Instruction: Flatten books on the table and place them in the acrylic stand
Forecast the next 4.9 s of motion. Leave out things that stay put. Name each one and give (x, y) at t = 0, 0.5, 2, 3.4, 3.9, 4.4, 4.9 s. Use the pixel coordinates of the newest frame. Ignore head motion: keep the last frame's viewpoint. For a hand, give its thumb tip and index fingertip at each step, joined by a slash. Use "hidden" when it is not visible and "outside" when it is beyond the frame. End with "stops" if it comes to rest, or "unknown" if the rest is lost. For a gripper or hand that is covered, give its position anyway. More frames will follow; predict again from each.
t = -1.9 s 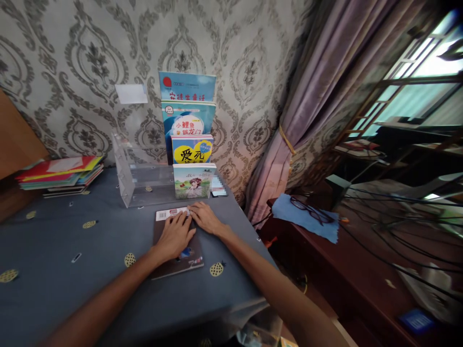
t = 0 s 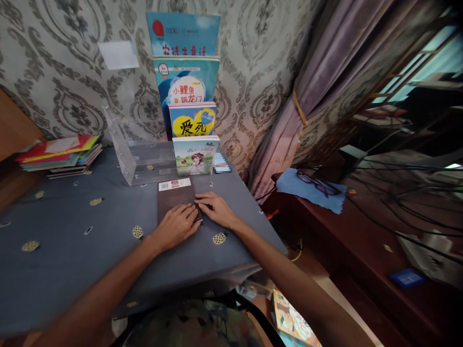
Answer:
left hand: (200, 222)/(198, 213) (198, 221)/(201, 212) (198, 221)/(200, 211) (196, 225)/(202, 216) (196, 234)/(201, 220) (197, 240)/(202, 224) (196, 239)/(201, 225)
right hand: (199, 204)/(191, 202) (201, 209)/(194, 210) (204, 218)/(196, 217) (204, 228)/(199, 233) (205, 229)/(201, 235) (204, 228)/(200, 234) (201, 219)/(192, 217)

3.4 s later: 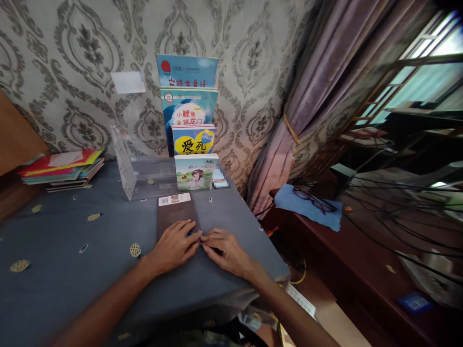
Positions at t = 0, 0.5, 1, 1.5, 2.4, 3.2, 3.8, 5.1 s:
left hand: (195, 243)/(201, 234) (195, 253)/(200, 238) (196, 259)/(202, 242) (195, 258)/(200, 243) (189, 230)/(195, 228) (181, 204)/(188, 198) (181, 205)/(188, 197) (161, 207)/(169, 201)
right hand: (203, 246)/(198, 252) (205, 247)/(200, 254) (204, 247)/(199, 253) (200, 237)/(191, 234) (188, 202)/(184, 197) stops

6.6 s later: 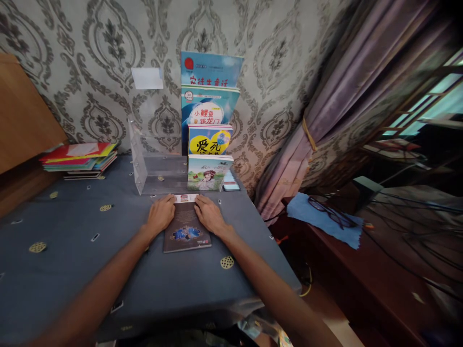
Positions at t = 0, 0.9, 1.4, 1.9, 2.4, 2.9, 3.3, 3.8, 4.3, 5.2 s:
left hand: (171, 205)/(177, 200) (164, 210)/(174, 203) (160, 217)/(171, 211) (158, 233)/(172, 224) (153, 257)/(171, 243) (152, 263)/(172, 251) (163, 261)/(184, 249) (187, 252)/(205, 242) (192, 254)/(204, 250) (190, 243)/(203, 246)

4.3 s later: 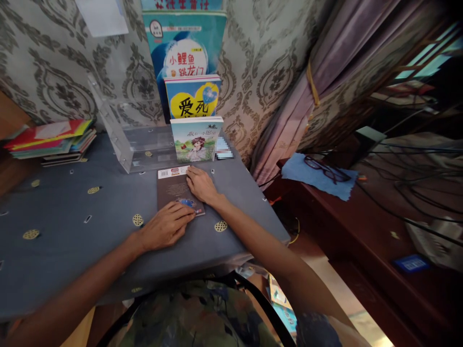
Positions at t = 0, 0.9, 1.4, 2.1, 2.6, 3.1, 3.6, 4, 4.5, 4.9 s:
left hand: (186, 223)/(198, 218) (183, 214)/(197, 215) (187, 219)/(198, 219) (191, 220)/(205, 215) (190, 219)/(204, 216) (192, 218)/(199, 218) (188, 220)/(192, 220) (187, 222)/(193, 220) stops
right hand: (187, 178)/(183, 173) (187, 178)/(183, 174) (187, 178)/(183, 173) (188, 178)/(183, 173) (191, 182)/(186, 175) (203, 211)/(193, 201) (206, 226)/(195, 216) stops

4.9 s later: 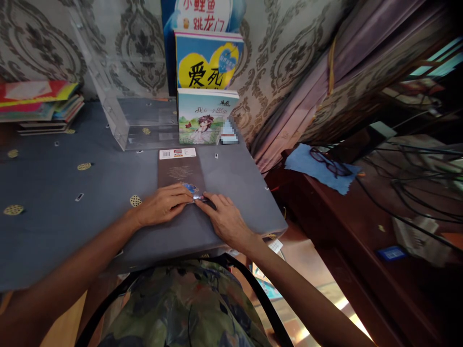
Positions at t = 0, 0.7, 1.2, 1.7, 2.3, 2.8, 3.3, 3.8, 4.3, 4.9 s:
dark brown and blue paperback book: (180, 175) (180, 176) (181, 176) (181, 176) (182, 176) (180, 178) (182, 179) (182, 179) (182, 190) (189, 230)
left hand: (187, 203)/(197, 204) (189, 204)/(199, 203) (188, 207)/(199, 204) (185, 205)/(196, 206) (186, 204)/(197, 205) (199, 173)/(202, 163) (198, 165)/(198, 155) (170, 182)/(177, 169) (172, 195)/(178, 180) (172, 275)/(181, 224)
right hand: (208, 211)/(193, 201) (215, 212)/(197, 202) (214, 211)/(197, 199) (211, 211)/(195, 201) (212, 212)/(196, 201) (211, 213)/(194, 201) (212, 214)/(195, 201) (213, 212)/(196, 201) (210, 228)/(199, 216) (227, 261)/(213, 257)

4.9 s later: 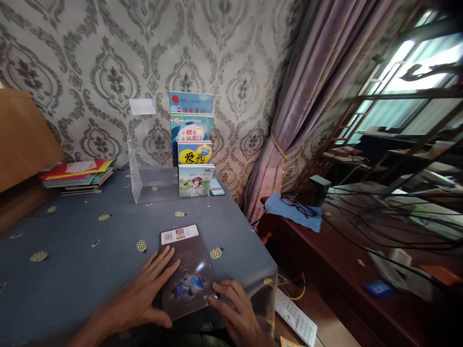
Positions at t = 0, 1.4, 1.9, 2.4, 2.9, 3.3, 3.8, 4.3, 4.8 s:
dark brown and blue paperback book: (185, 269) (184, 237) (181, 210) (187, 206) (189, 201) (195, 192) (196, 167) (197, 172) (197, 173)
left hand: (167, 328)/(179, 262) (161, 228)/(163, 241) (160, 193)/(172, 205) (170, 195)/(180, 202) (185, 193)/(185, 196) (190, 187)/(187, 188) (188, 171)/(182, 169) (188, 174)/(183, 173) (188, 174)/(185, 174)
right hand: (221, 303)/(207, 297) (210, 237)/(198, 234) (199, 187)/(189, 187) (205, 188)/(197, 186) (199, 178)/(199, 180) (208, 172)/(204, 173) (215, 157)/(208, 156) (214, 161)/(207, 160) (213, 163)/(207, 161)

